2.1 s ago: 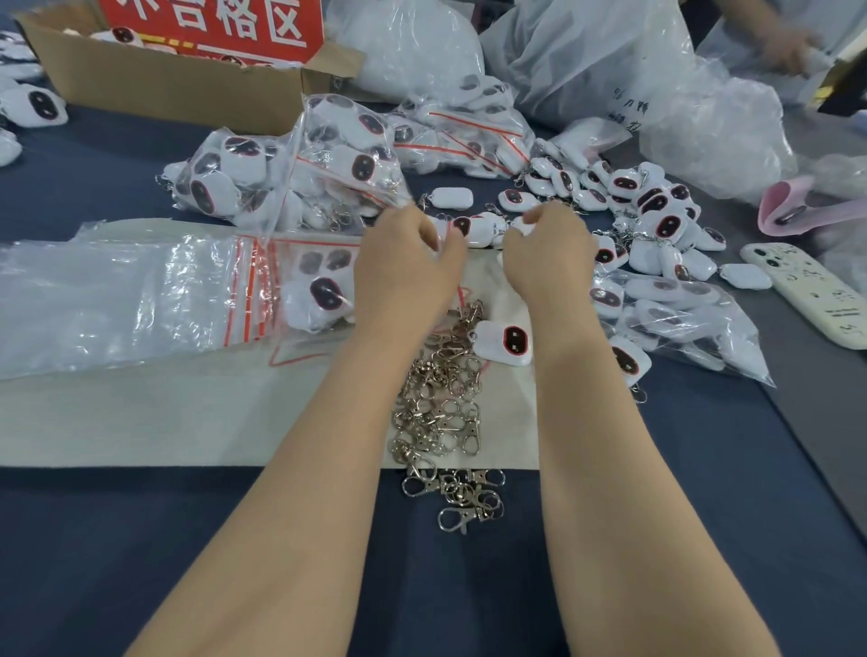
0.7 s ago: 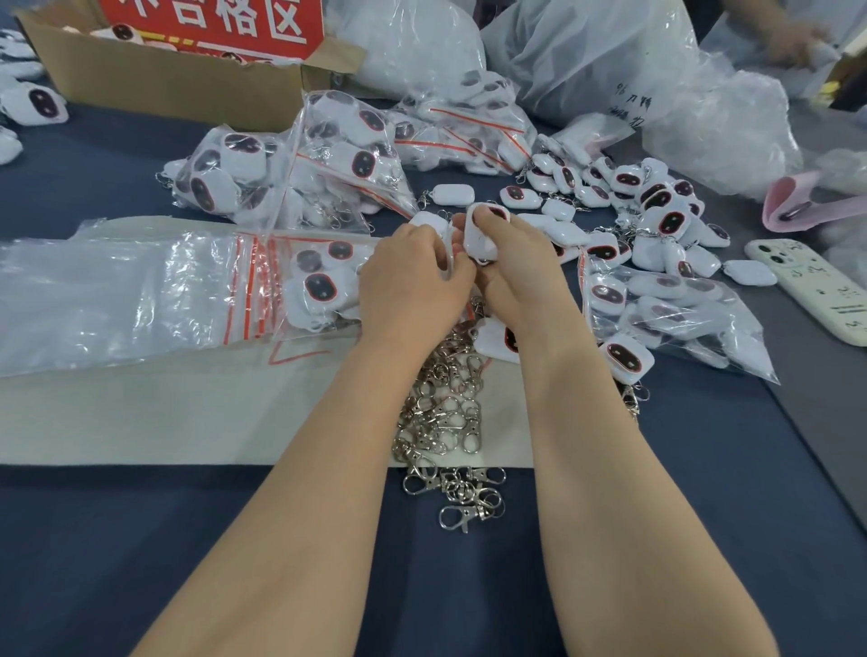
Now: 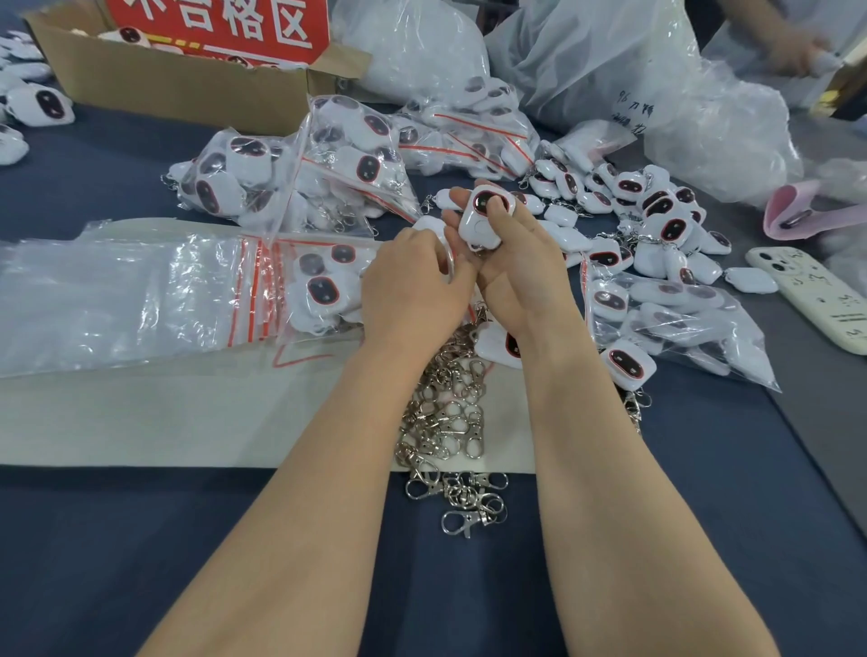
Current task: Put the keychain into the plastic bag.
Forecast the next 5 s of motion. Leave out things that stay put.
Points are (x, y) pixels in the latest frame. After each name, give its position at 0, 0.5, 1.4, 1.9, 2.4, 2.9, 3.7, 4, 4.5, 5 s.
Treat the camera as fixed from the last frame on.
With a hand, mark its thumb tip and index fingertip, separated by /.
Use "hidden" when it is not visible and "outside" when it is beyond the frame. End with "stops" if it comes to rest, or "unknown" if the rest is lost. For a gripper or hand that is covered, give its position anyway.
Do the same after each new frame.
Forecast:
white robot-face keychain: hidden hidden hidden (513, 239) (535, 196) (483, 222) (475, 217) (486, 206) hidden hidden
left hand: (462, 247)/(442, 265) (461, 248)/(444, 266) (436, 188)/(440, 200) (458, 240)/(444, 272) (462, 253)/(445, 265) (470, 249)/(445, 265) (461, 254)/(447, 263) (475, 273)/(445, 266) (442, 204)/(449, 234) (440, 176)/(437, 204)
right hand: (487, 205)/(470, 194) (470, 219)/(457, 204) (425, 238)/(404, 235) (512, 255)/(508, 219) (545, 187)/(533, 210) (462, 217)/(464, 219) (464, 235)/(446, 222) (479, 223)/(467, 225) (446, 254)/(434, 262) (421, 257)/(398, 250)

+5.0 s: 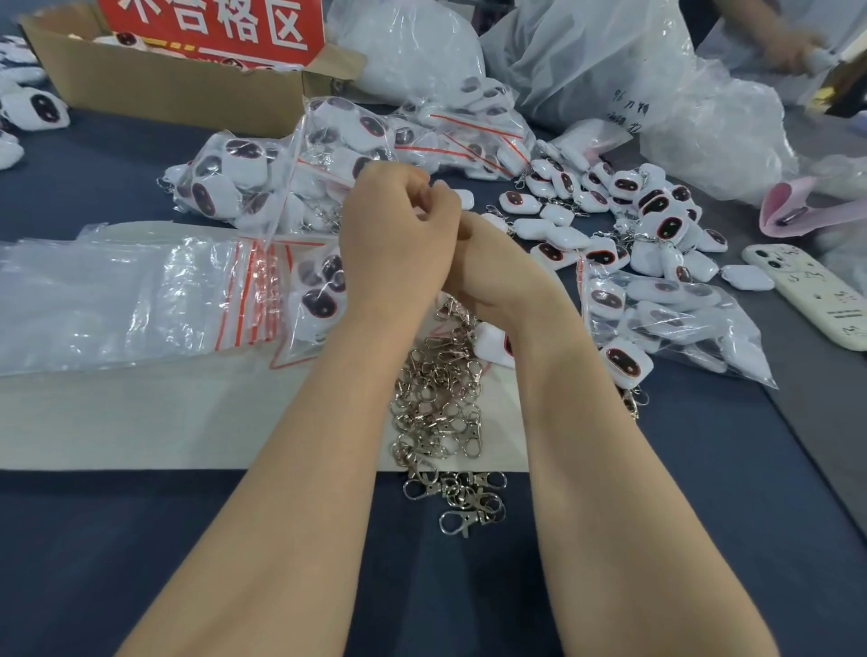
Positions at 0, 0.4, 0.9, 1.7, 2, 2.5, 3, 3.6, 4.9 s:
white robot-face keychain: hidden (546, 306) (525, 278) (489, 228) (484, 227) (489, 214) hidden hidden hidden
white robot-face keychain: (566, 237) (566, 237) (566, 237) (566, 237) (566, 237) (566, 237) (566, 237) (570, 238) (504, 216)
left hand: (435, 177)/(433, 204) (451, 216)/(442, 245) (457, 222)/(444, 250) (455, 221)/(444, 247) (454, 222)/(445, 247) (451, 218)/(443, 247) (442, 180)/(449, 206) (450, 198)/(448, 226) (454, 207)/(447, 238)
right hand: (417, 258)/(394, 251) (510, 278)/(529, 275) (463, 275)/(468, 281) (471, 220)/(470, 229) (490, 214)/(467, 221) (483, 221)/(474, 204) (438, 228)/(434, 239) (533, 269)/(544, 226) (490, 208)/(490, 205)

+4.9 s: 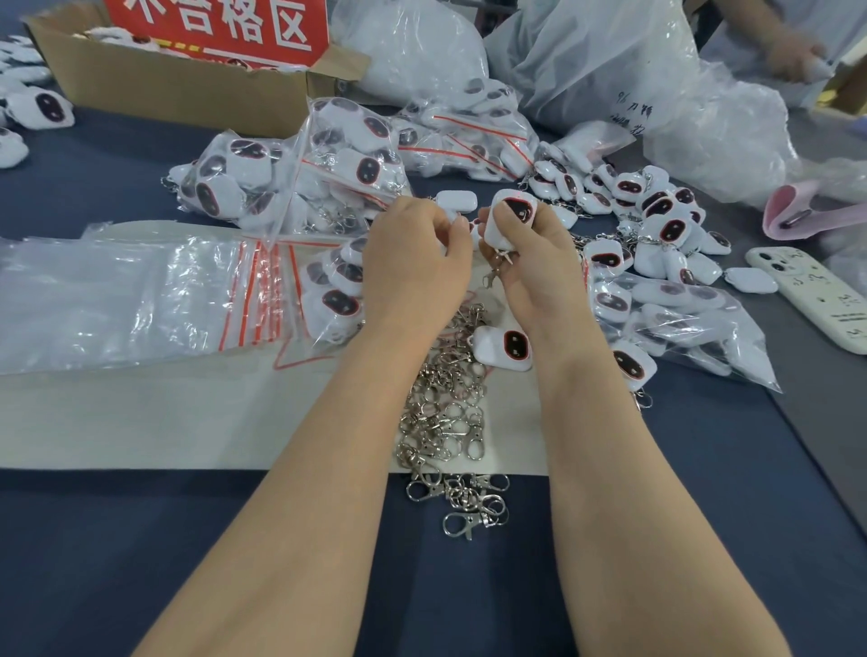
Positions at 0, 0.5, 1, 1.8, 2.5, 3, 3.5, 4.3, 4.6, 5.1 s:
clear zip bag with red seal, holding keychains: (335, 293) (335, 294) (336, 293) (429, 246) (392, 197) (431, 210) (429, 209) (443, 231) (443, 226) (436, 215)
white robot-face keychain: (509, 218) (493, 226) (495, 226) hidden hidden hidden hidden hidden hidden hidden
left hand: (458, 208)/(452, 240) (456, 209)/(449, 240) (457, 204)/(453, 235) (412, 134)/(428, 158) (337, 90)/(360, 119) (369, 119)/(392, 124) (361, 104)/(377, 117) (435, 110)/(442, 111) (427, 111)/(433, 110) (396, 113)/(399, 117)
right hand: (494, 210)/(494, 206) (501, 213)/(476, 212) (484, 232)/(472, 213) (426, 180)/(460, 232) (412, 153)/(392, 176) (494, 148)/(473, 145) (526, 139)/(492, 113) (446, 114)/(449, 115) (438, 113)/(443, 126) (486, 150)/(483, 152)

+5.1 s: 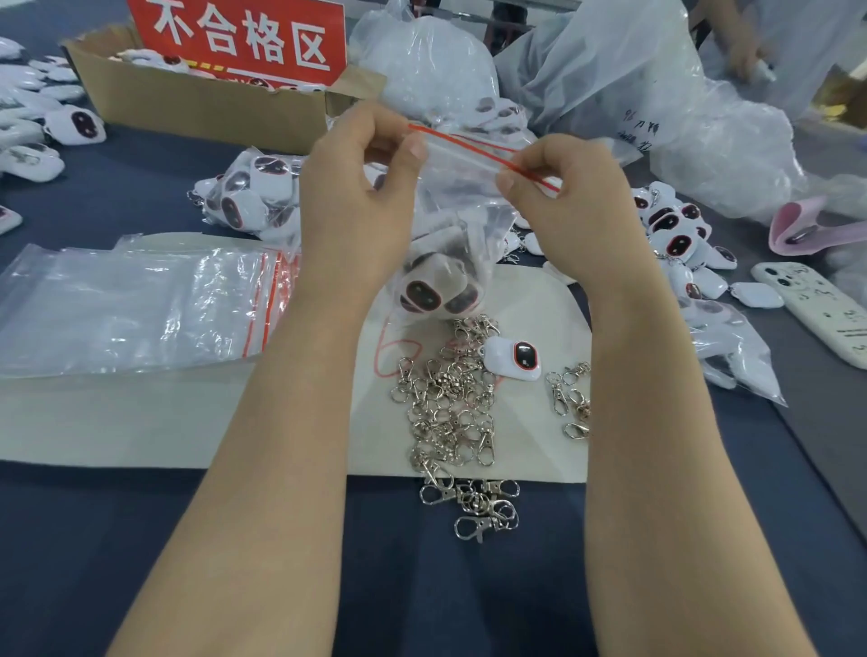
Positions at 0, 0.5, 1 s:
clear zip bag with red seal, holding keychains: (451, 230) (446, 228) (452, 186)
left hand: (415, 136)/(418, 139) (415, 132)/(425, 136) (366, 114)/(371, 92)
right hand: (500, 170)/(497, 171) (504, 179)/(493, 130) (478, 147)/(477, 177)

